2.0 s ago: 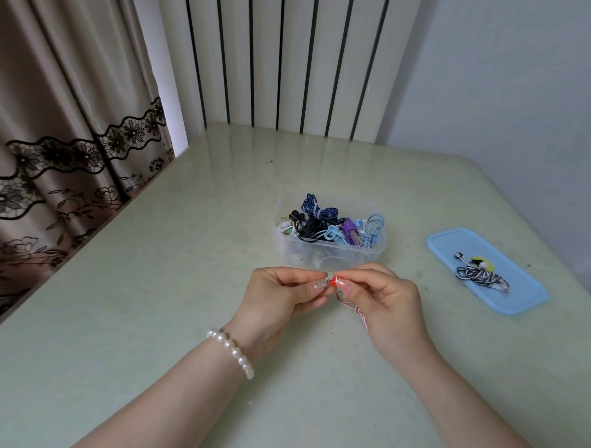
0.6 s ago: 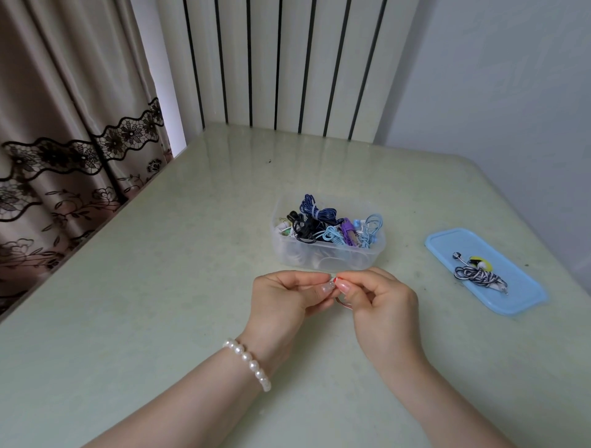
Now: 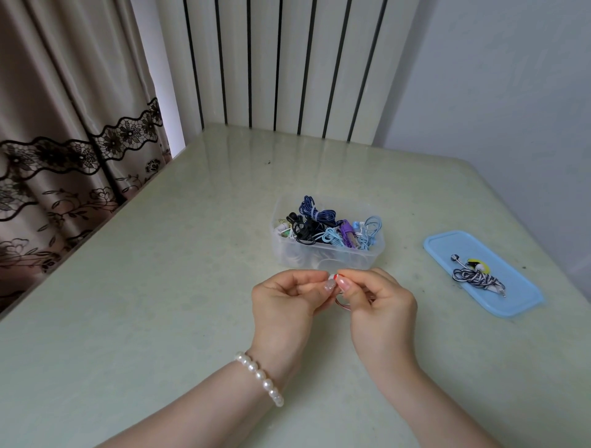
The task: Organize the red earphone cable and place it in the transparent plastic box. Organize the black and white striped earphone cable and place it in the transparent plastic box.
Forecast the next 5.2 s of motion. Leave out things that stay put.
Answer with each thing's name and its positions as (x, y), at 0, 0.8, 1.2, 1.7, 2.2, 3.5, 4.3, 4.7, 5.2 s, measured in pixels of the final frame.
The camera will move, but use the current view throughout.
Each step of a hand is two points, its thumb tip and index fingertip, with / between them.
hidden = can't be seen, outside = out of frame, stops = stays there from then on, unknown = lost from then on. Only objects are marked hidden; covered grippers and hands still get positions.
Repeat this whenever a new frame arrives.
red and white earphones: (345, 297) (359, 315) (362, 316) (363, 308) (369, 256) (334, 219) (340, 222) stops
black and white striped earphones: (477, 277) (477, 277) (477, 277) (477, 277) (477, 277) (477, 277) (470, 272) (383, 301) (297, 330)
left hand: (335, 287)/(330, 278) (337, 285)/(339, 273) (336, 285)/(339, 277) (312, 273)/(316, 276) (320, 271)/(318, 272) (290, 280)/(290, 285) (293, 277)/(298, 275) (287, 284)/(289, 282) (269, 304)/(279, 297)
right hand: (341, 278)/(331, 274) (340, 278)/(332, 273) (342, 277)/(331, 279) (344, 324)/(351, 295) (363, 245)/(368, 223) (345, 221)/(338, 219) (455, 274)/(462, 265) (374, 270)/(385, 268) (311, 285)/(314, 288)

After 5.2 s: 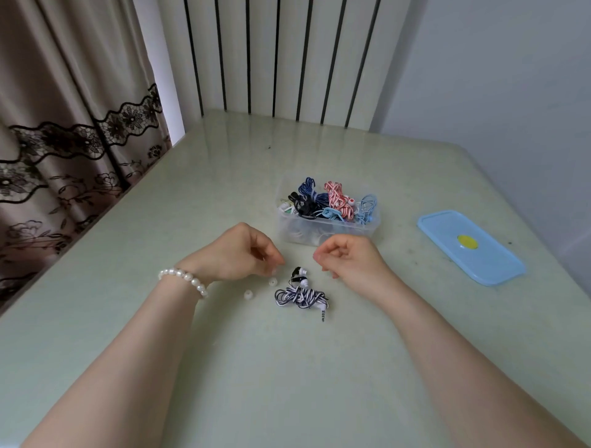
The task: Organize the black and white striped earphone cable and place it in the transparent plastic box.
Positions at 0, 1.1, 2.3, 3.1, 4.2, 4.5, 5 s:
black and white striped earphones: (301, 296) (310, 286) (338, 273) (333, 273) stops
small translucent ear tip: (272, 282) hidden (315, 244) (316, 244) (316, 247) (317, 247) (320, 244)
left hand: (274, 274)/(284, 266) (309, 256)/(315, 249) (310, 252)/(314, 244) (312, 258)/(315, 242) (313, 257)/(310, 245) (313, 256)/(313, 246) (316, 256)/(318, 244)
right hand: (313, 257)/(316, 258) (317, 261)/(314, 234) (325, 241)/(330, 235) (325, 239)/(322, 231) (323, 245)/(320, 235) (325, 245)/(321, 237) (327, 242)/(324, 233)

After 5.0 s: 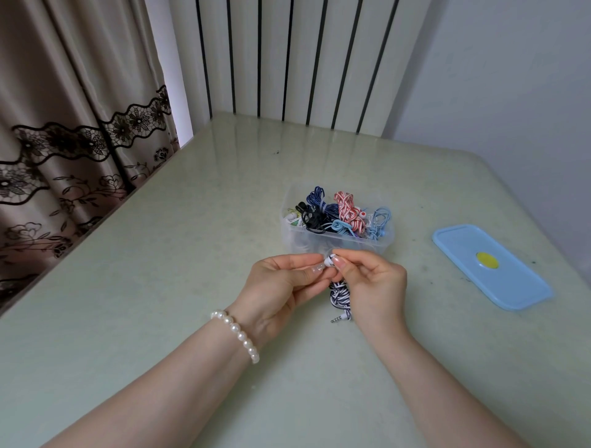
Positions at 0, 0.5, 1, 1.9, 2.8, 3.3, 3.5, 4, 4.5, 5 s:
black and white striped earphones: (340, 294) (342, 290) (341, 294) (317, 282) (315, 299) (319, 301) (323, 301) (329, 293) (330, 293) (334, 294)
small translucent ear tip: (328, 261) (331, 254) (323, 259) (287, 272) (283, 289) (326, 278) hidden hidden hidden hidden
small translucent ear tip: hidden hidden hidden (250, 313) (252, 316) (311, 269) (312, 264) (315, 252) (317, 254) (320, 258)
left hand: (324, 275)/(327, 262) (322, 263)/(325, 249) (322, 269)/(326, 262) (282, 282)/(288, 269) (255, 316)/(269, 302) (311, 272)/(310, 268) (318, 272)/(323, 267) (312, 259)/(315, 250) (313, 263)/(316, 253) (316, 264)/(320, 257)
right hand: (335, 259)/(333, 250) (338, 253)/(335, 247) (330, 261)/(327, 253) (333, 264)/(327, 260) (315, 288)/(312, 276) (321, 268)/(317, 258) (329, 264)/(324, 253) (335, 254)/(331, 246) (327, 258)/(327, 249) (327, 259)/(328, 250)

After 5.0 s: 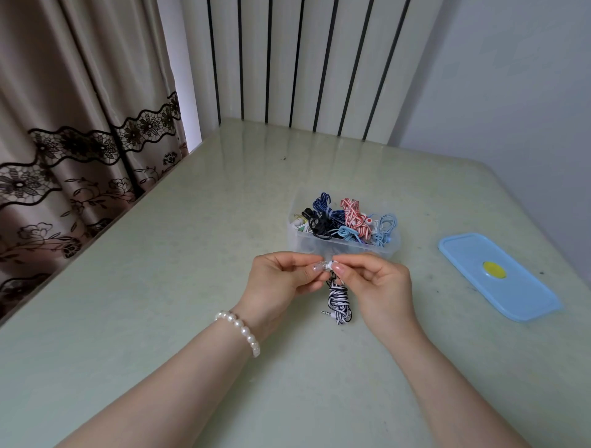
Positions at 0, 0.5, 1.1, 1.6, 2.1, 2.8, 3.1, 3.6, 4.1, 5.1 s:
black and white striped earphones: (339, 300) (340, 303) (339, 303) (340, 304) (340, 304) (341, 303) (336, 303) (338, 303) (336, 301) (342, 201)
small translucent ear tip: (326, 264) (329, 268) (330, 265) (338, 262) (335, 261) (338, 261) (337, 264) (335, 267) (323, 268) hidden
left hand: (321, 270)/(325, 263) (323, 270)/(329, 266) (329, 273)/(329, 267) (335, 273)/(340, 260) (331, 270)/(335, 258) (332, 266)/(341, 262) (332, 270)/(336, 266) (332, 273)/(339, 270) (318, 271)/(325, 264) (329, 213)/(329, 209)
right hand: (333, 265)/(334, 257) (334, 268)/(332, 260) (335, 267)/(332, 262) (351, 267)/(340, 262) (339, 264)/(339, 254) (341, 260)/(341, 253) (340, 263)/(337, 256) (339, 265)/(336, 257) (330, 273)/(337, 255) (331, 203)/(352, 190)

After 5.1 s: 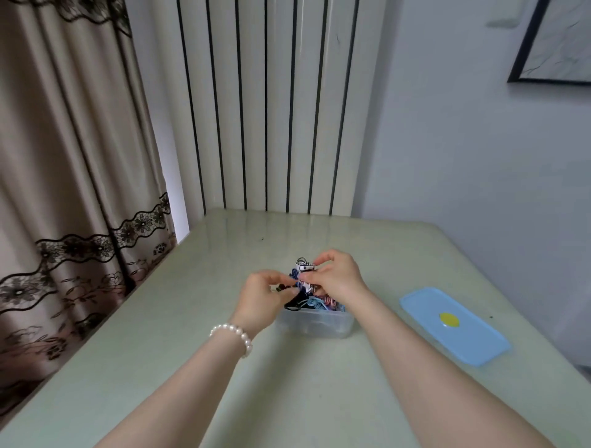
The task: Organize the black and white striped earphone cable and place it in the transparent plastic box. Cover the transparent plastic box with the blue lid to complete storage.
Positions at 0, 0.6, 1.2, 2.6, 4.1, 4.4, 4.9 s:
black and white striped earphones: (306, 276) (307, 283) (311, 289) hidden hidden hidden hidden
blue plastic lid: (453, 324) (453, 324) (453, 324) (454, 324) (312, 280) (308, 281) (310, 286)
left hand: (296, 288)/(296, 284) (288, 298)/(289, 291) (310, 278)/(312, 261) (342, 276)/(343, 253) (273, 251)/(280, 255) (271, 273)/(271, 264) (272, 280)/(274, 276)
right hand: (298, 279)/(313, 266) (302, 284)/(317, 276) (339, 281)/(329, 281) (430, 315)/(429, 320) (295, 295)/(301, 256) (286, 298)/(293, 263) (294, 290)/(302, 264)

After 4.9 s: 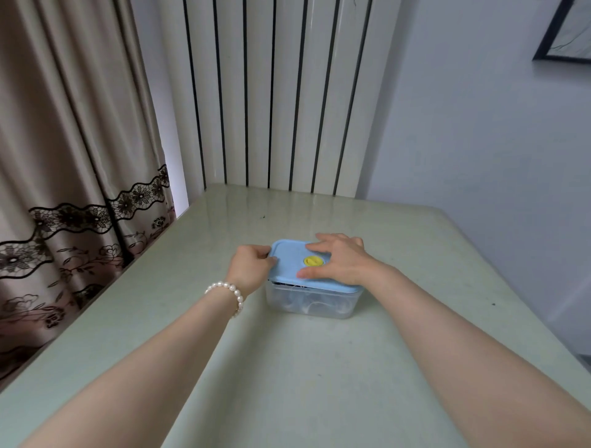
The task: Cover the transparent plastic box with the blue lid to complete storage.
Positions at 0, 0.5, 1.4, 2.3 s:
blue plastic lid: (313, 265) (319, 270) (322, 275) (320, 275)
left hand: (274, 258)/(276, 254) (270, 268)/(277, 272) (284, 274)/(319, 242) (321, 275)/(310, 252)
right hand: (297, 269)/(305, 243) (354, 276)/(353, 282) (357, 278)/(325, 236) (330, 261)/(335, 247)

